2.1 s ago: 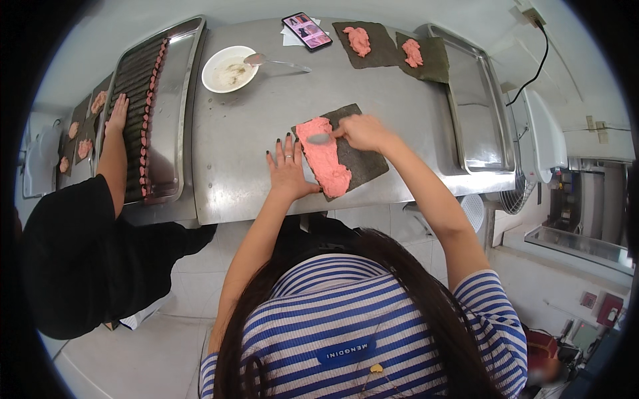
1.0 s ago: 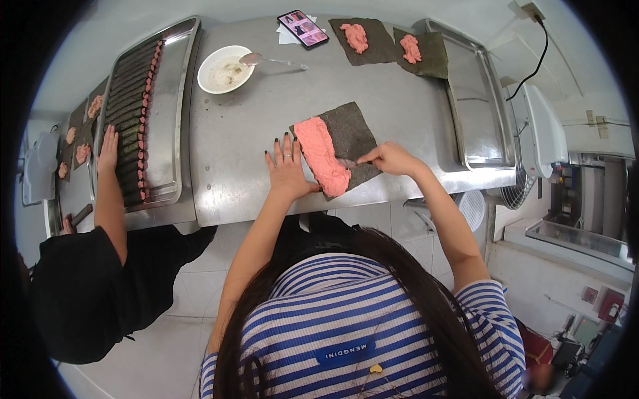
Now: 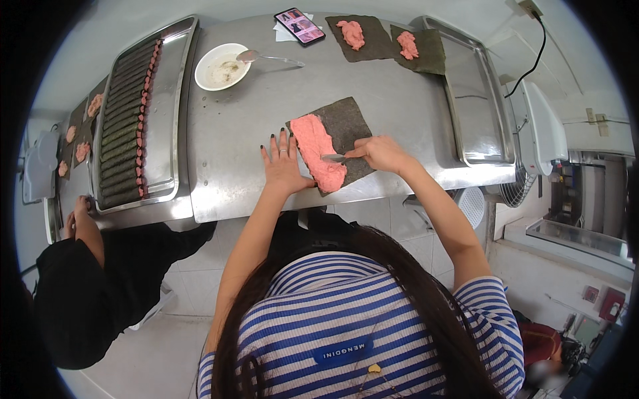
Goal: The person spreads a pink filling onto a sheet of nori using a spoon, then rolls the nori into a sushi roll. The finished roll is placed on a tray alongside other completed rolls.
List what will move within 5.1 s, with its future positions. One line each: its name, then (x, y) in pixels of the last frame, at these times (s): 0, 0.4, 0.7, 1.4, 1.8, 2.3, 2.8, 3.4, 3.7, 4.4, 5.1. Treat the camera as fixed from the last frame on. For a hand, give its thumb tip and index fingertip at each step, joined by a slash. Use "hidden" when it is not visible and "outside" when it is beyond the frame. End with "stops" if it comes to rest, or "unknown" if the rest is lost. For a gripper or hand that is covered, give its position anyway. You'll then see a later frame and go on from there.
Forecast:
metal spoon: (339, 158) (340, 158) (327, 155) (328, 121) (330, 109) (305, 119) (318, 125) (328, 174) (336, 168) (349, 182) (356, 163)
right hand: (368, 154)/(348, 157) (365, 154)/(349, 156) (352, 153)/(337, 154) (349, 119)/(337, 119) (350, 109)/(337, 107) (325, 125)/(316, 120) (337, 131)/(326, 128) (348, 175)/(346, 173) (357, 175)/(357, 171) (366, 188)/(367, 185) (376, 171)/(368, 165)

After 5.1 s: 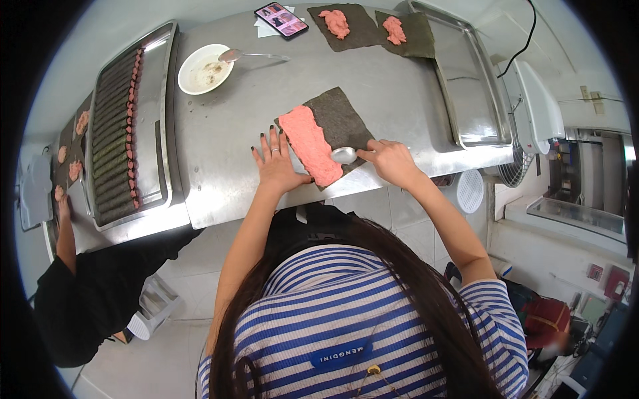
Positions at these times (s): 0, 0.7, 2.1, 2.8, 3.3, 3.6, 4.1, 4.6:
metal spoon: (350, 155) (337, 186) (343, 162) (322, 151) (324, 149) (341, 180) (348, 170) (337, 159)
right hand: (372, 161)/(362, 156) (363, 190)/(350, 184) (364, 163)/(354, 158) (345, 150)/(335, 149) (352, 147)/(339, 149) (364, 173)/(348, 175) (371, 169)/(355, 167) (360, 152)/(345, 153)

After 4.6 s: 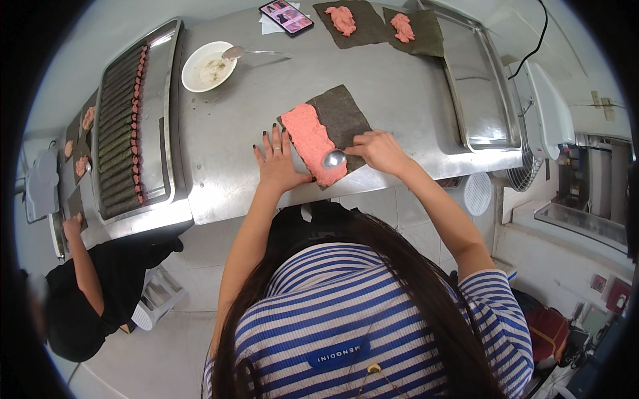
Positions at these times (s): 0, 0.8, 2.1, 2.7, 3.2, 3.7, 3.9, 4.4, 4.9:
metal spoon: (339, 158) (324, 149) (326, 134) (322, 91) (326, 120) (360, 163) (348, 158) (355, 172) (315, 111)
right hand: (363, 152)/(348, 152) (351, 149)/(336, 149) (349, 134)/(335, 133) (344, 94)/(329, 92) (349, 123)/(336, 121) (382, 164)/(370, 161) (375, 165)/(360, 158) (381, 174)/(365, 170) (336, 122)/(325, 114)

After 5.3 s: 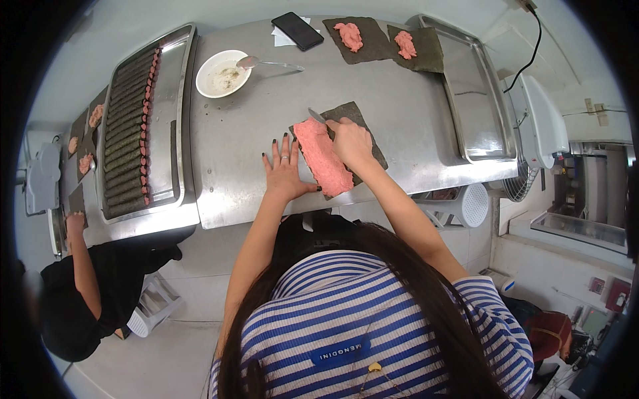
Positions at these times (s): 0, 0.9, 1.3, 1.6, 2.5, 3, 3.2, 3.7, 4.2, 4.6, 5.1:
metal spoon: (321, 119) (326, 132) (338, 143) (331, 167) (335, 191) (333, 197) (353, 188) (336, 198) (337, 200) (333, 202) (347, 197)
right hand: (335, 135)/(329, 129) (341, 150)/(337, 141) (352, 163)/(347, 155) (347, 182)/(339, 172) (354, 206)/(346, 193) (354, 215)/(344, 198) (365, 214)/(360, 195) (354, 215)/(345, 202) (356, 217)/(343, 203) (353, 219)/(341, 205) (367, 206)/(358, 197)

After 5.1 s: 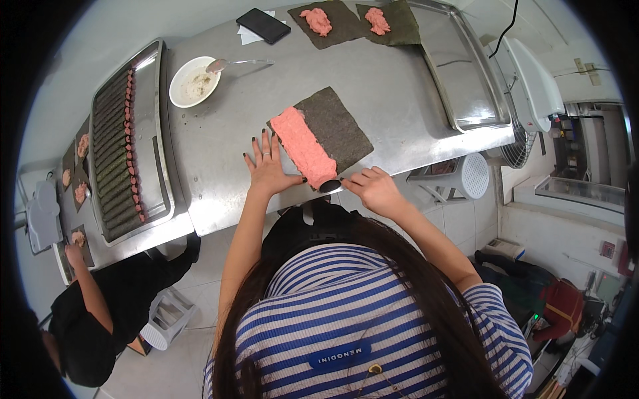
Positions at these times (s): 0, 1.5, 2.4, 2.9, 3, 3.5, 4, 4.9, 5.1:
metal spoon: (335, 185) (308, 130) (327, 181) (322, 189) (326, 181) (301, 138) (286, 106) (305, 126) (299, 121)
right hand: (357, 191)/(347, 183) (334, 131)/(320, 129) (353, 187)/(336, 182) (345, 194)/(330, 188) (351, 180)/(337, 178) (319, 132)/(312, 130) (306, 107)/(299, 106) (332, 124)/(315, 126) (324, 124)/(310, 123)

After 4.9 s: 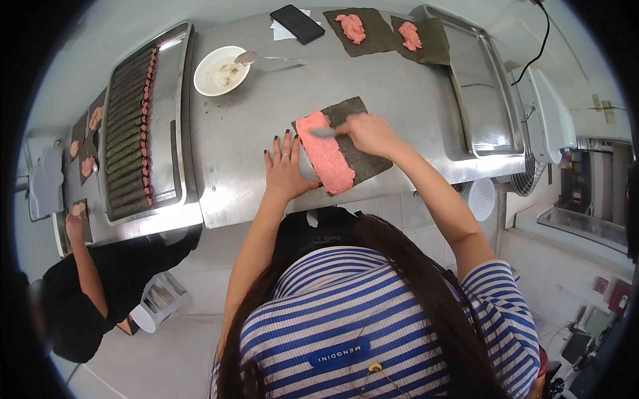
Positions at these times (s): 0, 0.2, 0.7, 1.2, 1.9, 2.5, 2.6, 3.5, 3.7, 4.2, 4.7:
metal spoon: (329, 132) (323, 126) (317, 127) (324, 153) (342, 185) (349, 187) (355, 184) (360, 178) (361, 185) (362, 183) (354, 181)
right hand: (356, 134)/(339, 133) (347, 133)/(333, 129) (334, 141)/(325, 133) (344, 165)/(336, 160) (367, 194)/(357, 189) (367, 194)/(362, 189) (373, 191)/(369, 186) (380, 189)/(369, 181) (381, 196)/(370, 188) (384, 198)/(373, 187) (378, 184)/(365, 178)

